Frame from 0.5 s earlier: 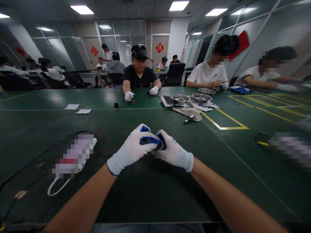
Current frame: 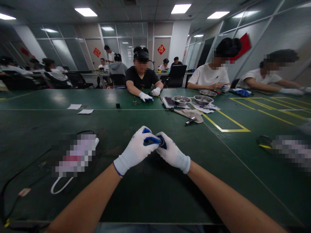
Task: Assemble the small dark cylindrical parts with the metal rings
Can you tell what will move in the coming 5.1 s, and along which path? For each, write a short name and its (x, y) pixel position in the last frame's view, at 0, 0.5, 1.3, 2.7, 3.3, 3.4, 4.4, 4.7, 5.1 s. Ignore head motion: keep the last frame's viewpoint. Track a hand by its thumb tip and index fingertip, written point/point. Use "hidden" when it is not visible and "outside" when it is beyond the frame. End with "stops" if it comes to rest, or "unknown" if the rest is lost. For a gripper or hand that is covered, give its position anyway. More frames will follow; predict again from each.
dark cylindrical part with metal ring: (161, 141) (161, 145) (160, 145) (160, 147) (161, 146) (161, 147) (163, 141) (169, 134) (169, 134)
left hand: (158, 143)/(158, 143) (160, 146)/(160, 148) (157, 145)/(154, 140) (159, 148)/(154, 144) (160, 147)/(154, 144) (161, 147)/(154, 144) (156, 140)/(155, 138) (153, 150)/(162, 148) (155, 153)/(160, 151)
right hand: (153, 147)/(154, 143) (153, 149)/(155, 147) (153, 149)/(153, 145) (152, 151)/(154, 149) (152, 150)/(155, 149) (152, 151)/(155, 150) (156, 143)/(158, 140) (163, 136)/(166, 132) (163, 136)/(166, 132)

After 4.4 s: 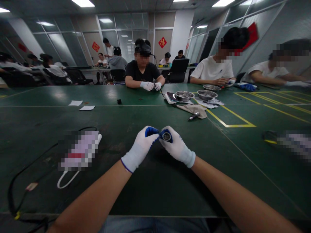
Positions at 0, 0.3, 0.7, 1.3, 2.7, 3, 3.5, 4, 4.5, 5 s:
dark cylindrical part with metal ring: (167, 137) (173, 130) (172, 129) (167, 131) (165, 141) (165, 139) (165, 138) (164, 134) (153, 132) (151, 133)
left hand: (159, 136)/(158, 133) (157, 146)/(165, 143) (158, 148)/(163, 146) (156, 138)/(159, 136) (164, 143)/(164, 146) (164, 144)/(164, 143) (165, 140)/(163, 132) (164, 140)/(163, 130) (152, 136)/(154, 127) (151, 138)/(150, 132)
right hand: (159, 139)/(162, 136) (166, 132)/(169, 128) (166, 132)/(169, 128) (162, 135)/(161, 128) (158, 144)/(160, 141) (158, 144)/(159, 139) (159, 141)/(167, 118) (157, 142)/(172, 115) (160, 138)/(166, 117) (162, 133)/(171, 116)

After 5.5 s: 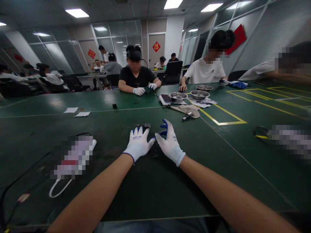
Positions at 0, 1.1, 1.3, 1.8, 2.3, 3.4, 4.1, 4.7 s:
dark cylindrical part with metal ring: (145, 127) hidden hidden hidden (148, 138) (149, 136) (146, 135) (146, 135)
dark cylindrical part with metal ring: (188, 116) (189, 115) (189, 114) (181, 117) (157, 133) (159, 134) (166, 132) (165, 133)
left hand: (154, 138)/(148, 129) (155, 140)/(151, 133) (155, 143)/(152, 136) (153, 142)/(151, 134) (152, 142)/(153, 138) (154, 137)/(157, 132) (149, 138)/(149, 132) (147, 140)/(148, 132)
right hand: (156, 133)/(163, 120) (182, 116)/(194, 114) (182, 117)/(190, 115) (176, 118)/(181, 114) (153, 136)/(155, 129) (154, 133)/(157, 134) (169, 124)/(169, 129) (169, 124)/(169, 129)

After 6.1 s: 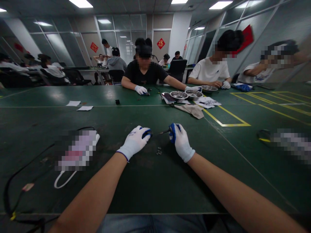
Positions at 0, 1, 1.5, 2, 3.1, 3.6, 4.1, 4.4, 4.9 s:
dark cylindrical part with metal ring: (147, 133) (145, 129) (146, 132) (150, 105) stops
dark cylindrical part with metal ring: (170, 131) (170, 131) (169, 131) (169, 131) (173, 129) (178, 125) (165, 138) (165, 139) (164, 140)
left hand: (149, 135)/(150, 130) (143, 133)/(147, 129) (146, 137)/(151, 130) (149, 135)/(146, 128) (154, 145)/(159, 142) (156, 145)/(158, 142) (160, 138)/(162, 133) (162, 140)/(163, 139) (163, 141)/(163, 143)
right hand: (172, 123)/(171, 128) (171, 123)/(170, 128) (171, 124)/(169, 128) (171, 124)/(169, 128) (173, 121)/(174, 126) (172, 121)/(173, 123) (161, 140)/(162, 139) (159, 142)/(161, 141) (160, 144)/(160, 142)

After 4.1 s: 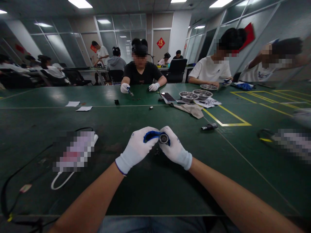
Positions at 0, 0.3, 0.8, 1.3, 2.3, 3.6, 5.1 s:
dark cylindrical part with metal ring: (164, 138) (164, 139) (163, 141) (161, 139) (166, 136) (163, 140) (166, 133)
left hand: (158, 138)/(160, 133) (161, 140)/(161, 140) (161, 141)/(161, 143) (158, 140)/(156, 136) (154, 140)/(157, 138) (161, 142)/(160, 139) (155, 145)/(158, 142)

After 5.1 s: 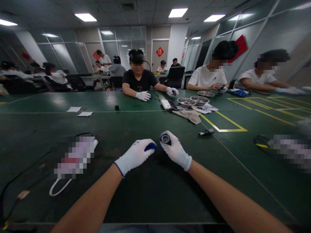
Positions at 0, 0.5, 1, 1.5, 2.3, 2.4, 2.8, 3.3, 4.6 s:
dark cylindrical part with metal ring: (165, 138) (161, 144) (160, 146) (160, 147) (159, 144) (159, 145) (159, 144) (158, 145) (161, 140)
left hand: (154, 151)/(157, 148) (158, 145)/(158, 141) (158, 145)/(157, 147) (158, 146)/(158, 144) (160, 144)/(158, 142) (160, 144)/(158, 142) (160, 143)/(158, 142) (159, 143)/(157, 141) (162, 144)/(159, 137)
right hand: (161, 142)/(161, 140) (155, 147)/(156, 145) (157, 149)/(155, 145) (158, 149)/(155, 144) (157, 148)/(154, 143) (157, 148)/(155, 142) (157, 148)/(156, 142) (156, 148)/(154, 142) (159, 145)/(161, 132)

